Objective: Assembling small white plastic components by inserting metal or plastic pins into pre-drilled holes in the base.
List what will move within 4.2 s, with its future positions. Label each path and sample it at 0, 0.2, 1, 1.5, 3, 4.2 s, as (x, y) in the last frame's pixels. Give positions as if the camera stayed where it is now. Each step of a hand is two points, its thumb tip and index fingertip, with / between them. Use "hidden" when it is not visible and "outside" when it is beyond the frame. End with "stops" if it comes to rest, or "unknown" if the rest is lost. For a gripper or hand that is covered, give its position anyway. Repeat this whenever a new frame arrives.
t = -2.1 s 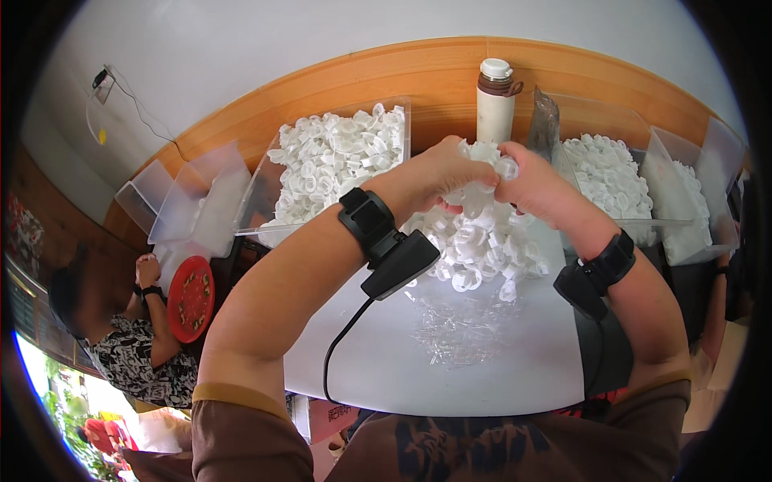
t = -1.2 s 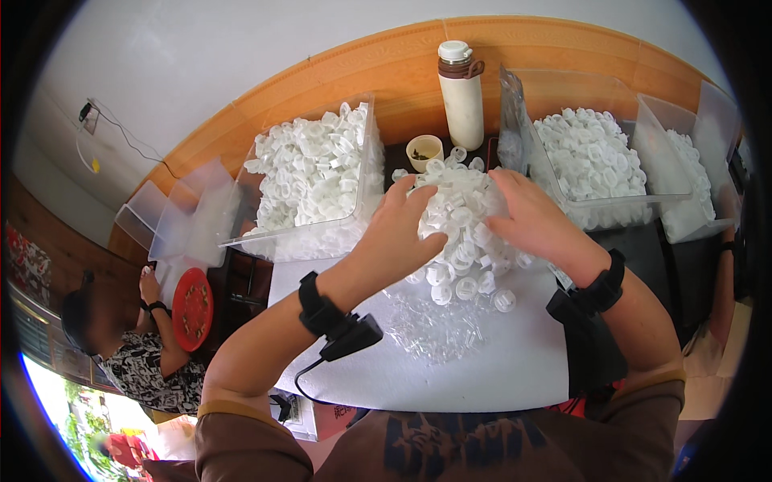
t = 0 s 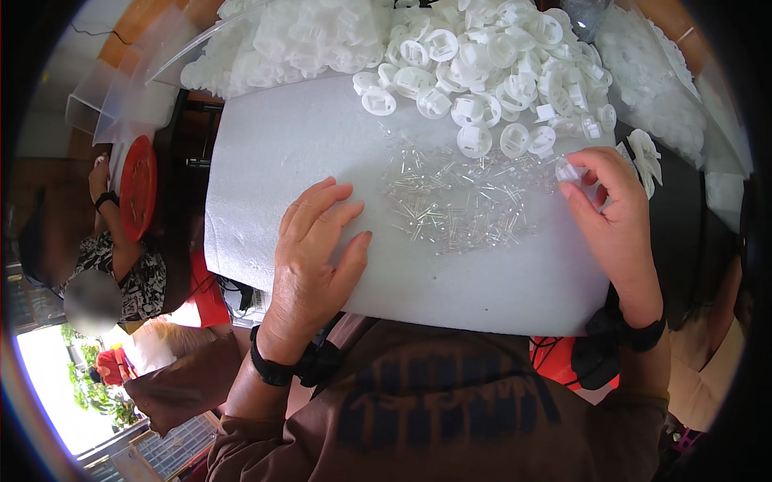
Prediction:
round white plastic base: (569, 172) (581, 163) (576, 150) (522, 140) (558, 147) (559, 165)
clear LED with metal pins: hidden hidden hidden hidden (517, 135) (502, 106)
left hand: (353, 240)/(357, 207) (423, 256)/(439, 198) (359, 164)/(378, 132) (368, 145)/(371, 140) (501, 149)/(499, 136) (501, 114)/(500, 102)
right hand: (571, 190)/(574, 161) (581, 180)/(581, 151) (604, 122)/(556, 109) (553, 112)/(496, 104) (521, 145)/(527, 128) (512, 153)/(502, 137)

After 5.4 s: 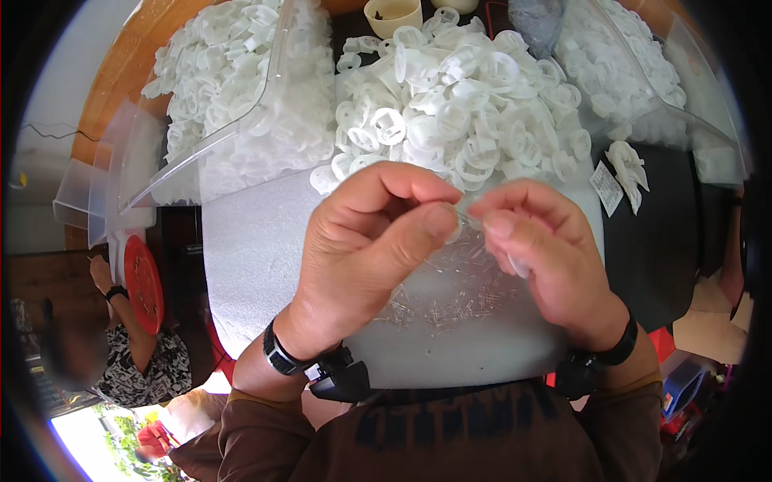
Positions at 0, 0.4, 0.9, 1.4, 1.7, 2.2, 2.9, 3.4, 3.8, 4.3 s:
round white plastic base: (519, 263) (481, 220) (485, 230) (492, 232) (493, 231) (500, 231) (499, 245) (505, 238) (497, 234) (497, 243)
clear LED with metal pins: (462, 211) (453, 212) (465, 230) (465, 232) (465, 231) (476, 240) (484, 251) (487, 246) (472, 239) (489, 256)
left hand: (449, 224)/(452, 196) (426, 200)/(437, 190) (428, 219)/(447, 202) (432, 215)/(447, 209) (436, 219)/(454, 206) (455, 246)/(449, 228) (461, 269)/(452, 243) (463, 271)/(453, 244) (461, 262)/(464, 233) (464, 263)/(470, 247)
right hand: (489, 257)/(475, 237) (505, 233)/(476, 181) (513, 254)/(486, 194) (517, 256)/(490, 181) (516, 267)/(484, 184) (529, 266)/(488, 170) (524, 281)/(482, 185) (516, 283)/(496, 177) (518, 272)/(486, 181) (517, 273)/(480, 189)

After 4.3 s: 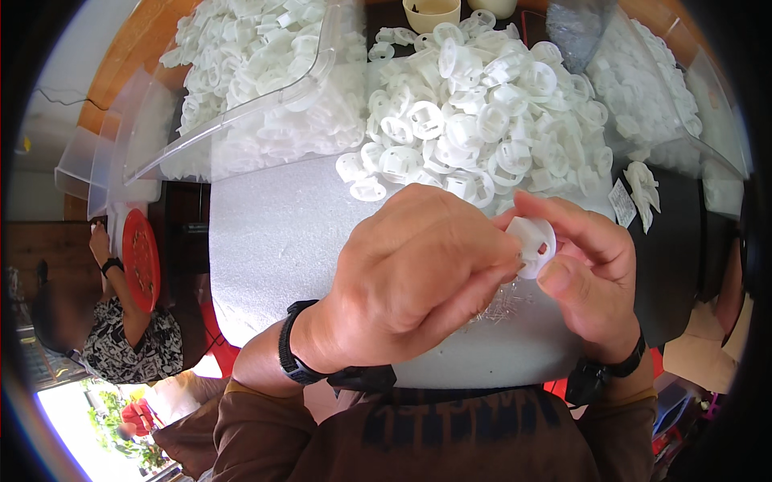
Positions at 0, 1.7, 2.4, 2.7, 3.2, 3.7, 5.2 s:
round white plastic base: (531, 247) (590, 335) (580, 355) (585, 358) hidden hidden hidden
clear LED with metal pins: (522, 259) (590, 344) hidden hidden hidden hidden hidden
round white plastic base: hidden (509, 219) (509, 219) (509, 219) (509, 219) (500, 195) (488, 227)
left hand: (495, 264)/(507, 249) (440, 331)/(442, 321) (436, 325)/(440, 316) (435, 326)/(440, 315) (434, 329)/(438, 319) (420, 308)/(424, 299) (339, 282)/(346, 267)
right hand: (547, 278)/(519, 194) (620, 354)/(577, 265) (571, 348)/(617, 352) (577, 352)/(617, 354) unknown

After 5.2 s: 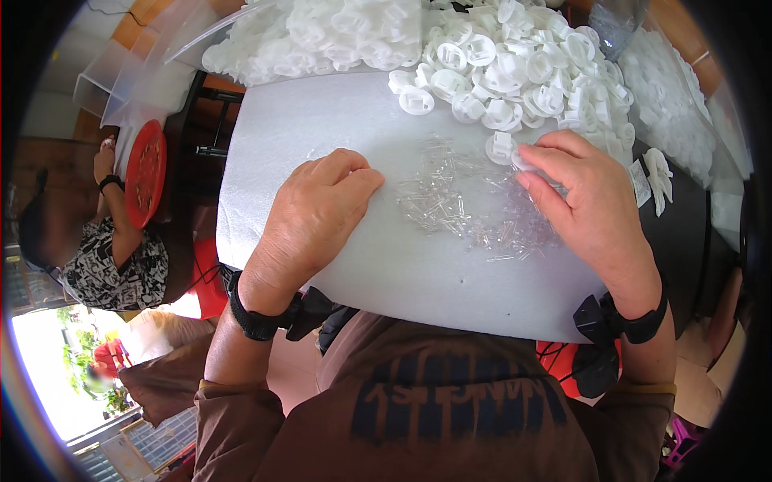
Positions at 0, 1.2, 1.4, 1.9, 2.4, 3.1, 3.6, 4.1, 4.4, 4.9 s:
round white plastic base: (523, 158) (559, 233) (560, 244) (568, 250) (568, 250) (572, 256) (575, 265) (577, 271) stops
clear LED with metal pins: hidden (402, 208) (488, 256) (550, 272) (564, 269) (555, 256) (541, 254) (560, 279) (569, 279) (566, 283)
left hand: (362, 194)/(374, 178) (377, 212)/(390, 205) (450, 255)/(475, 242) (524, 270)/(539, 253) (544, 275)/(556, 255) (528, 266)/(549, 241) (524, 255)/(524, 234) (535, 287)/(544, 264) (547, 288)/(560, 266) (543, 293)/(559, 272)
right hand: (533, 177)/(533, 158) (591, 232)/(552, 202) (598, 242)/(543, 196) (599, 257)/(552, 207) (602, 245)/(551, 200) (606, 257)/(548, 212) (612, 237)/(559, 217) (620, 252)/(566, 227) (618, 264)/(575, 226) (613, 277)/(576, 236)

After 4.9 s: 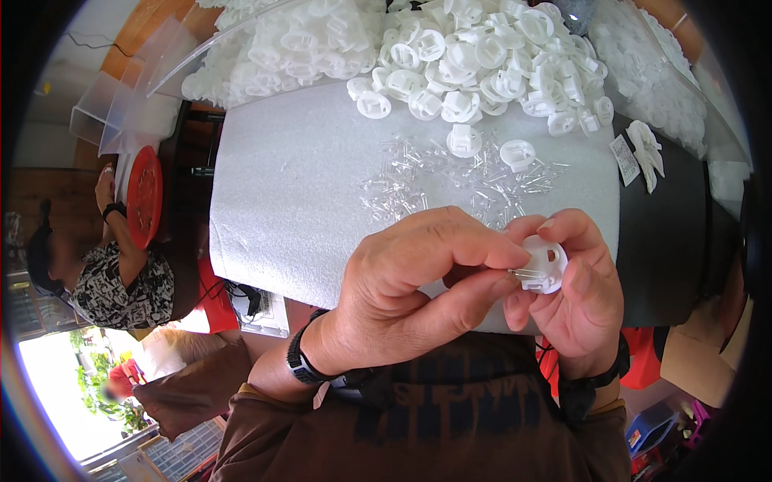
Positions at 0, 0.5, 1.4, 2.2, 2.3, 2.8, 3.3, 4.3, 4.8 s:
round white plastic base: (542, 264) (550, 261) (521, 275) (503, 275) (501, 277) (533, 265) hidden hidden hidden
clear LED with metal pins: (523, 274) (523, 279) (502, 277) (474, 272) (475, 275) (509, 275) hidden hidden hidden
round white plastic base: (517, 154) (517, 154) (517, 154) (517, 154) (517, 154) (517, 154) (517, 154) (524, 145) (485, 263)
left hand: (499, 286)/(513, 262) (496, 293)/(511, 280) (486, 294)/(485, 267) (462, 285)/(470, 263) (462, 291)/(468, 268) (467, 294)/(475, 269) (383, 267)/(384, 253) (366, 237)/(365, 220) (374, 243)/(376, 238)
right hand: (582, 264)/(537, 222) (560, 299)/(563, 234) (515, 311)/(526, 250) (493, 305)/(505, 246) (491, 307)/(502, 248) (533, 310)/(544, 233) unknown

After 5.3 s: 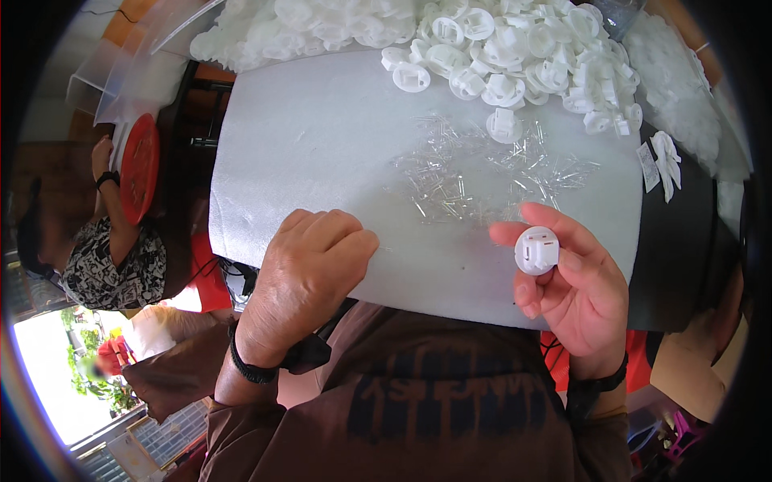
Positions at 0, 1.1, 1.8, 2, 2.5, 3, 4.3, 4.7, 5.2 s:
round white plastic base: (537, 251) (550, 285) (554, 277) (554, 280) (555, 285) (555, 282) (548, 283) (544, 277) (547, 273)
clear LED with metal pins: hidden (468, 269) (522, 299) (526, 295) (539, 299) (542, 298) (519, 292) (513, 292) (510, 289)
left hand: (360, 255)/(368, 244) (436, 268)/(458, 250) (498, 289)/(501, 269) (495, 291)/(510, 260) (512, 302)/(511, 279) (515, 307)/(518, 288) (496, 307)/(496, 285) (488, 307)/(490, 289) (484, 303)/(490, 288)
right hand: (573, 243)/(526, 204) (580, 287)/(524, 236) (580, 275)/(527, 226) (581, 275)/(524, 230) (583, 281)/(523, 234) (585, 282)/(521, 236) (560, 291)/(524, 242) (555, 276)/(522, 237) (549, 282)/(530, 227)

